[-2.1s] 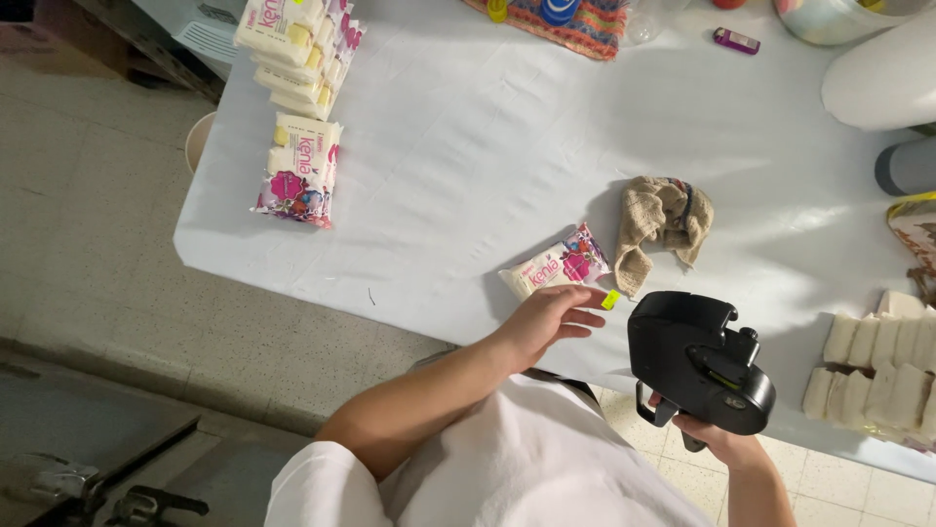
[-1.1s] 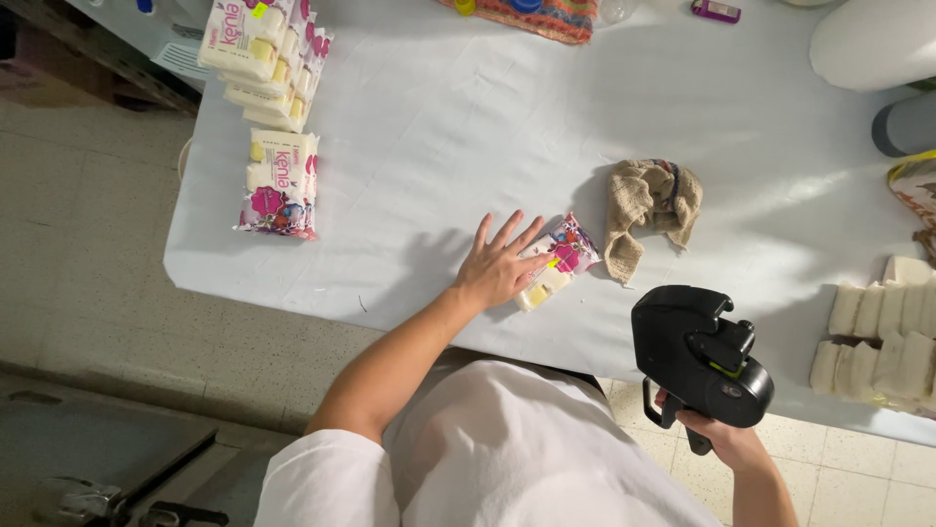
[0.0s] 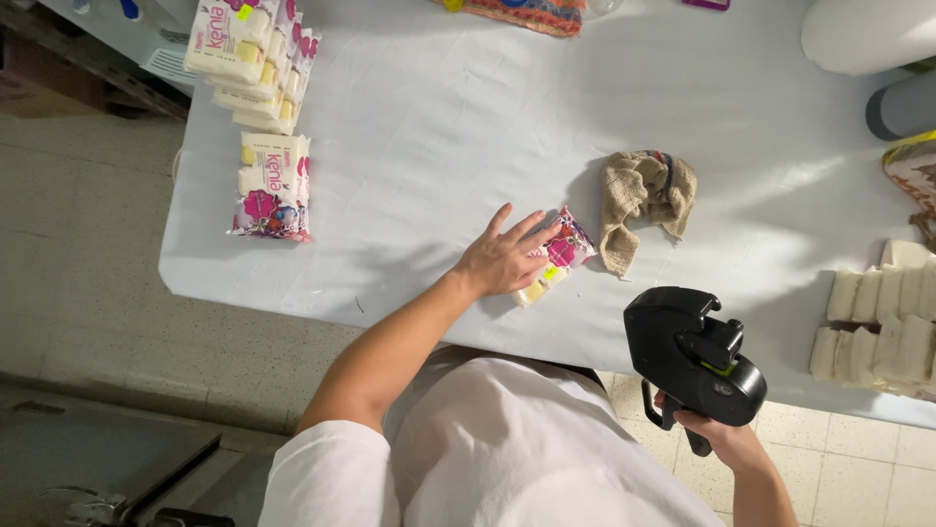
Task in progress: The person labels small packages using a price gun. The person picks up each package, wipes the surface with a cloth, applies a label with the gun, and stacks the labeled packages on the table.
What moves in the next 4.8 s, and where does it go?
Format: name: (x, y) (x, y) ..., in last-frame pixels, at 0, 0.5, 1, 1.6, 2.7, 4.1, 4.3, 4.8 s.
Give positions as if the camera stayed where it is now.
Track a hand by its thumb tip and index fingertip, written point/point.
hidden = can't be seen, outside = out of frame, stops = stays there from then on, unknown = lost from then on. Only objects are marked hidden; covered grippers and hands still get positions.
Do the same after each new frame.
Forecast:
black price gun: (692, 354) (694, 358) (749, 268) (735, 248) stops
beige cloth: (643, 196) (643, 196) (643, 196) (643, 196) (643, 196) (636, 194) (570, 209) (473, 248)
floral Kenia package: (554, 256) (554, 256) (544, 253) (608, 298) outside stops
floral Kenia package: (271, 186) (271, 186) (271, 186) (271, 186) (271, 186) (485, 234) (489, 245) (457, 272)
left hand: (537, 271)/(532, 265) (545, 274)/(550, 275) (516, 284)/(506, 296) (616, 299)/(604, 318) (848, 355)/(868, 344) (484, 271)/(462, 209) (478, 291)/(455, 257) (451, 283)/(448, 305)
right hand: (675, 414)/(664, 393) (676, 415)/(666, 396) (712, 308)/(743, 317) (691, 326)/(669, 315) outside (628, 214)/(644, 179) (577, 232)/(586, 189) (470, 280)/(465, 246)

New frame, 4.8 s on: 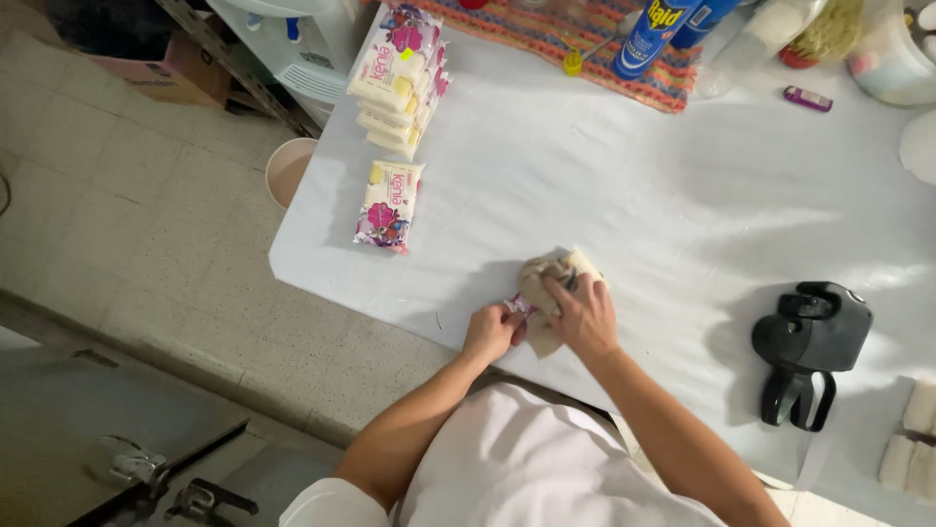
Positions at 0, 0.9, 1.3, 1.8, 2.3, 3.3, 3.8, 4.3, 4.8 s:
black price gun: (812, 337) (813, 339) (836, 378) (738, 440) (684, 407) (782, 364) (789, 347) stops
beige cloth: (554, 285) (699, 216) stops
floral Kenia package: (524, 306) (658, 365) (659, 339) (670, 340) (671, 342) (678, 344) (854, 405) outside outside
left hand: (523, 316)/(517, 336) (716, 339)/(721, 344) (616, 372)/(638, 339) (648, 371)/(693, 345) (634, 366)/(698, 342) (634, 379)/(679, 324) (824, 427)/(799, 349) outside (840, 323)/(890, 323)
right hand: (545, 315)/(546, 283) (765, 376)/(826, 381) (822, 443)/(794, 421) (707, 484)/(705, 496) (673, 465)/(685, 486) (741, 400)/(791, 405) (827, 490)/(863, 483) outside (846, 516)/(855, 497)

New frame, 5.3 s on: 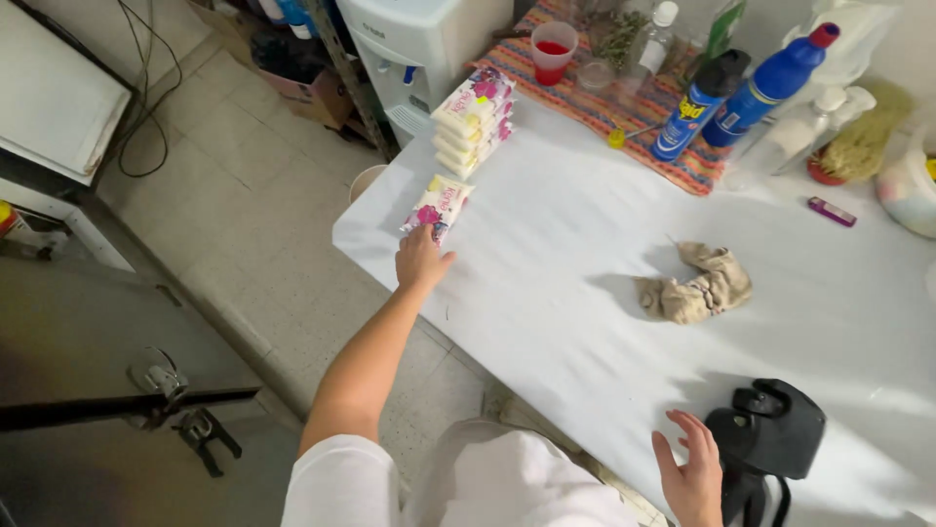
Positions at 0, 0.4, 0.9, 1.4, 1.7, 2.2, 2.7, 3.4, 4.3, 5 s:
black price gun: (765, 436) (765, 436) (765, 436) (765, 436) (765, 436) (765, 436) (757, 433) (616, 401) (656, 427) (589, 376)
beige cloth: (699, 287) (699, 287) (699, 287) (648, 300) (537, 300) (603, 320) (677, 299) stops
floral Kenia package: (437, 208) (454, 218) (562, 296) (562, 339) (576, 345) (561, 341) (561, 328) stops
left hand: (456, 254)/(436, 228) (466, 254)/(443, 211) (530, 318)/(554, 271) (516, 338)/(510, 335) (521, 348)/(516, 350) (516, 344)/(513, 350) (514, 323)/(513, 317) (531, 366)/(545, 315) stops
right hand: (662, 436)/(671, 415) (643, 450)/(657, 434) (661, 330)/(687, 316) (629, 304)/(653, 290) (515, 341)/(530, 313) (605, 344)/(621, 326) (712, 457)/(781, 484) (599, 448)/(615, 459) (647, 484)/(665, 500) (583, 425)/(612, 447)

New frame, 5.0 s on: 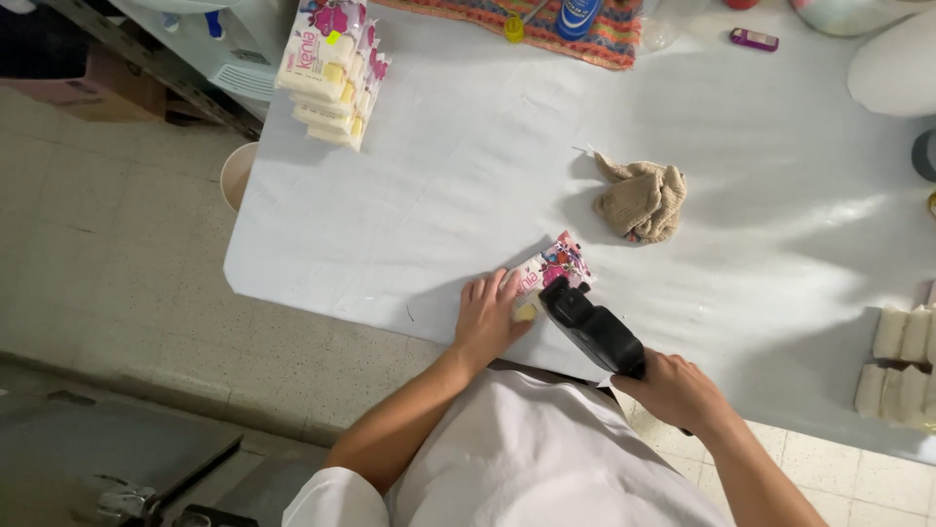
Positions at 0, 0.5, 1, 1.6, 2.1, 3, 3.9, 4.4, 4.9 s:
black price gun: (592, 328) (668, 304) (689, 274) stops
beige cloth: (641, 201) (641, 201) (641, 201) (641, 201) (641, 201) (641, 201) (641, 201) (604, 224) (550, 275)
floral Kenia package: (546, 275) (548, 276) (565, 272) outside outside hidden hidden hidden hidden
floral Kenia package: (322, 44) (322, 44) (322, 44) hidden hidden (333, 46) (574, 283) (562, 288) (559, 286)
left hand: (529, 325)/(519, 272) (531, 321)/(531, 270) (544, 306)/(540, 249) outside outside (361, 98)/(299, 53) (545, 312)/(565, 264) (519, 298)/(513, 300) (511, 295)/(506, 306)
right hand: (606, 380)/(636, 383) (665, 360)/(703, 350) (661, 326)/(702, 305) (822, 444)/(845, 429) (835, 459)/(851, 438) (625, 312)/(640, 291) (654, 220)/(684, 200) (638, 214)/(643, 211) (532, 285)/(538, 264)

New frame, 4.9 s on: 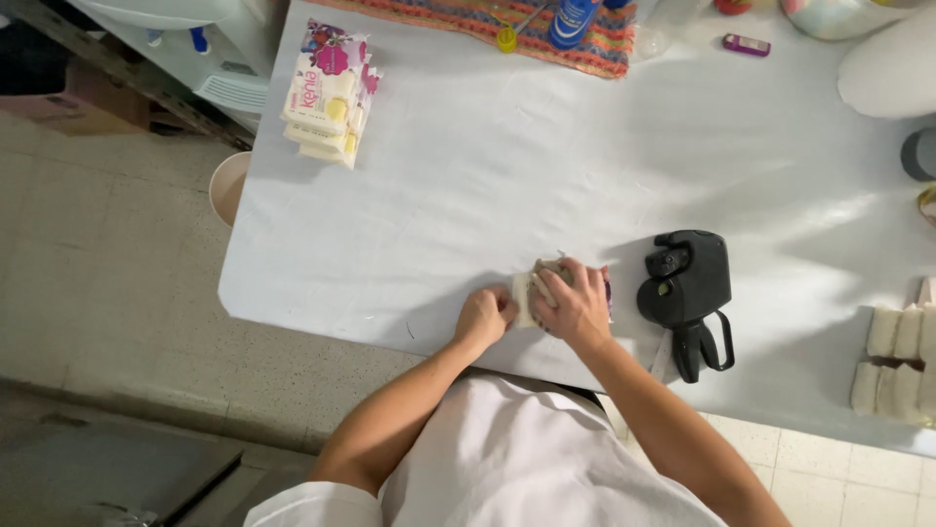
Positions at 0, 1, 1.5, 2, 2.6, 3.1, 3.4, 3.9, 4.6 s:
beige cloth: (553, 285) (638, 298) (570, 284) (646, 250) (518, 297) (580, 299) (512, 295) (601, 299) (472, 221)
floral Kenia package: (562, 297) (568, 298) (586, 262) (607, 217) stops
floral Kenia package: (325, 78) (325, 78) (338, 84) (540, 307) (549, 309) (531, 312) (549, 305) (537, 311) (548, 311)
left hand: (513, 305)/(508, 317) (409, 156)/(359, 116) (361, 125)/(299, 65) (519, 336)/(531, 286) (487, 312)/(489, 313) (488, 316)/(486, 319) (486, 314)/(486, 319) (490, 319)/(490, 322) (523, 349)/(533, 297)
right hand: (535, 296)/(541, 275) (634, 305)/(647, 286) (559, 308)/(550, 295) (642, 242)/(660, 223) (495, 320)/(492, 300) (572, 310)/(579, 291) (511, 317)/(513, 296) (593, 304)/(601, 284) (665, 338)/(716, 324)

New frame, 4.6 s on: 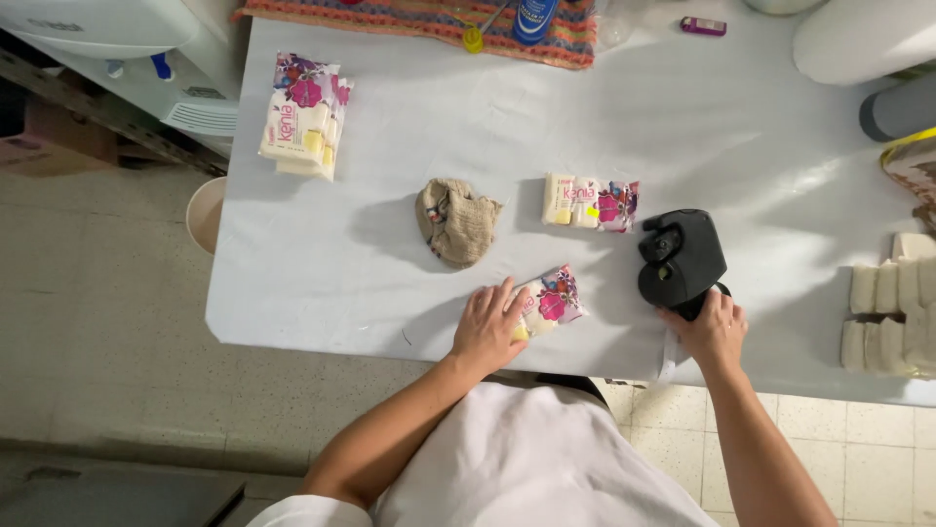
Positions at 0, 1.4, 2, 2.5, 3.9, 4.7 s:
black price gun: (682, 261) (594, 346) (648, 362) (649, 369) (661, 371) (661, 370)
left hand: (523, 342)/(527, 290) (527, 333)/(518, 287) (559, 318)/(572, 310) (559, 295)/(578, 304) (532, 307)/(540, 278) (531, 296)/(536, 277)
right hand: (659, 315)/(707, 295) (619, 406)/(640, 404) (660, 417)/(657, 405) (657, 423)/(653, 400) (664, 427)/(660, 402) (661, 426)/(661, 402)

